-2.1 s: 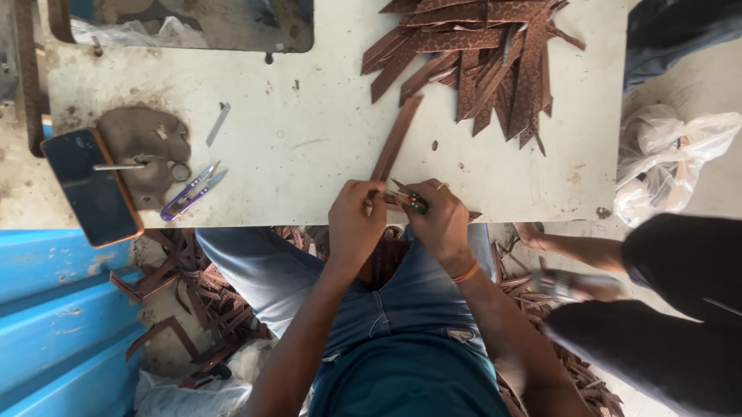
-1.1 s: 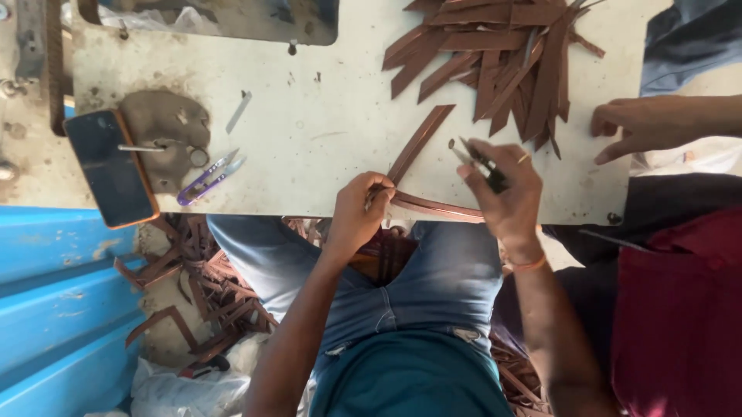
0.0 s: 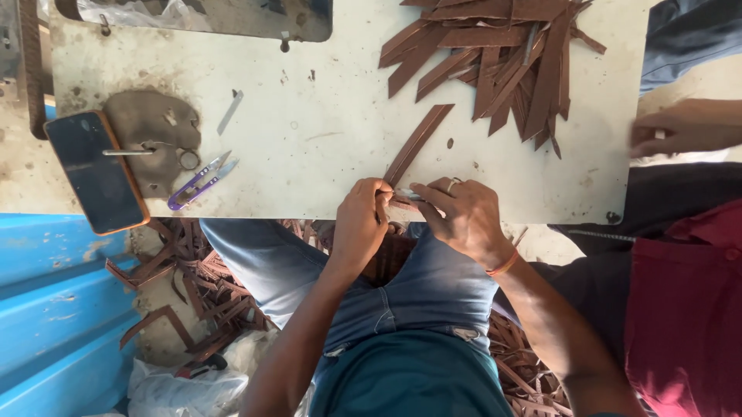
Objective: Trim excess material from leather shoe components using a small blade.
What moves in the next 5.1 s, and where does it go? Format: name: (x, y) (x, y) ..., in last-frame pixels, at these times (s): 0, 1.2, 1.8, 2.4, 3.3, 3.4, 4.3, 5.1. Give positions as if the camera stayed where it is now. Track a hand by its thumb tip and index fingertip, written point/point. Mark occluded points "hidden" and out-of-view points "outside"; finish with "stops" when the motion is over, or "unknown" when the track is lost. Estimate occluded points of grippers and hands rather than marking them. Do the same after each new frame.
dark green thread snips: (413, 197) (404, 196) (400, 195) (402, 199) (400, 196) (401, 194) (424, 198) (388, 196)
V-shaped brown leather strap: (401, 163) (398, 162) (399, 161) (397, 164) (397, 163) (397, 164) (387, 165) (383, 168)
left hand: (384, 193)/(383, 189) (374, 193)/(378, 192) (379, 195)/(381, 192) (376, 191)/(377, 191) (374, 198)/(377, 192) (377, 199)/(376, 194) (366, 196)/(368, 185) (371, 200)/(360, 197)
right hand: (420, 199)/(417, 189) (410, 195)/(406, 188) (407, 194)/(400, 183) (411, 201)/(407, 187) (405, 195)/(401, 184) (407, 191)/(394, 182) (407, 195)/(420, 169) (390, 200)/(384, 186)

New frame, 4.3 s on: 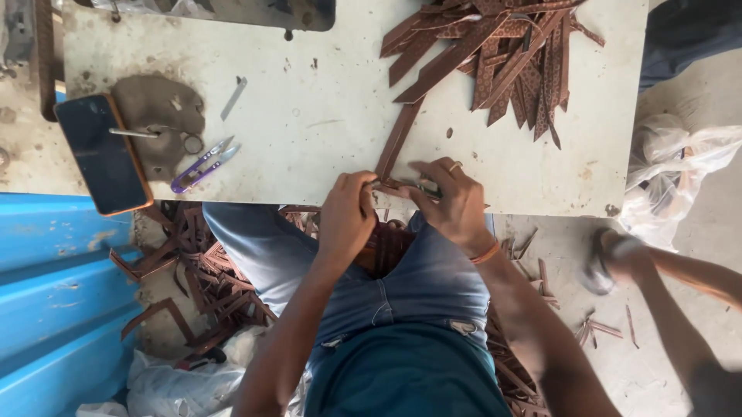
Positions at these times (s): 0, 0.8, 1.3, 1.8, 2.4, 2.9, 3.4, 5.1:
dark green thread snips: (424, 190) (390, 187) (407, 197) (385, 191) (373, 191) (372, 193) (409, 207) (485, 108)
V-shaped brown leather strap: (390, 156) (385, 159) (393, 165) (371, 160) (375, 162) (375, 162) (410, 171) hidden
thin brown leather offcut: hidden hidden (336, 195) (331, 202) (332, 200) (324, 204) (261, 201) hidden
left hand: (368, 186)/(370, 176) (372, 191)/(362, 187) (354, 192)/(350, 197) (349, 191)/(339, 196) (349, 189)/(341, 196) (347, 193)/(343, 194) (267, 196)/(268, 197) outside
right hand: (408, 186)/(421, 161) (391, 191)/(385, 177) (404, 198)/(404, 190) (390, 196)/(389, 179) (378, 195)/(380, 189) (378, 196)/(378, 190) (400, 206)/(401, 197) (466, 92)/(460, 92)

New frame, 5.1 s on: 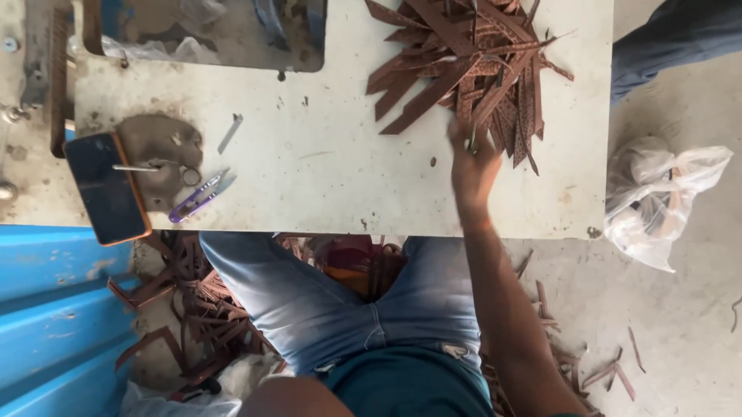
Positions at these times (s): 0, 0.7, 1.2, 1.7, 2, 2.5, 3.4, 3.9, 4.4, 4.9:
dark green thread snips: (473, 141) (414, 234) (407, 186) (413, 214) (417, 221) (427, 224) (417, 211) (407, 212) stops
left hand: outside (358, 219)/(355, 209) (381, 211)/(377, 201) (389, 210)/(385, 205) (385, 220)/(387, 212) (398, 222)/(385, 220) (395, 216)/(388, 215) stops
right hand: (454, 128)/(449, 128) (408, 224)/(402, 212) (400, 189)/(411, 189) (397, 211)/(401, 202) (417, 221)/(419, 206) (418, 226)/(427, 207) (417, 220)/(418, 200) (418, 213)/(411, 205) (420, 216)/(413, 206) (430, 213)/(410, 201)

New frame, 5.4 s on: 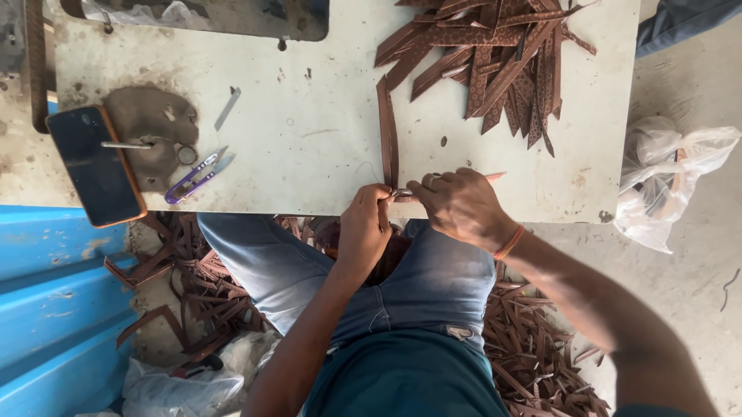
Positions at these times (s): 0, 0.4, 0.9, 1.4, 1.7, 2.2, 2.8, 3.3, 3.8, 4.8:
dark green thread snips: (405, 192) (407, 191) (401, 191) (410, 196) (408, 195) (427, 193) (421, 194) (423, 197) (402, 196) (398, 198)
left hand: (385, 198)/(384, 195) (387, 199)/(385, 196) (388, 199)/(386, 197) (389, 202)/(388, 198) (388, 202)/(388, 198) (406, 199)/(397, 185) (399, 187)/(387, 188) (383, 197)/(379, 200) (388, 198)/(379, 203) (383, 209)/(376, 211)
right hand: (422, 193)/(413, 181) (421, 198)/(411, 179) (411, 194)/(406, 183) (422, 194)/(413, 186) (428, 199)/(417, 184) (415, 193)/(423, 181) (421, 196)/(428, 185) (415, 193)/(423, 182) (413, 194)/(405, 189) (415, 197)/(406, 194)

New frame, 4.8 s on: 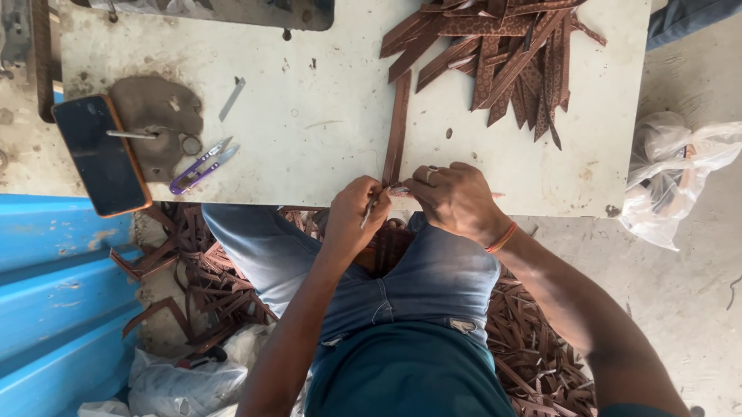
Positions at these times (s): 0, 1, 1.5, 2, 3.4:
dark green thread snips: (401, 190) (401, 192) (418, 193) (415, 189) (296, 287)
V-shaped brown leather strap: (393, 158) (393, 158) (391, 159) (388, 164) (250, 293)
left hand: (386, 200)/(378, 202) (385, 204)/(375, 206) (384, 201)/(372, 204) (373, 205)/(368, 194) (359, 231)/(360, 229)
right hand: (418, 189)/(409, 186) (408, 194)/(405, 187) (407, 191)/(410, 180) (406, 195)/(410, 176) (306, 279)/(291, 248)

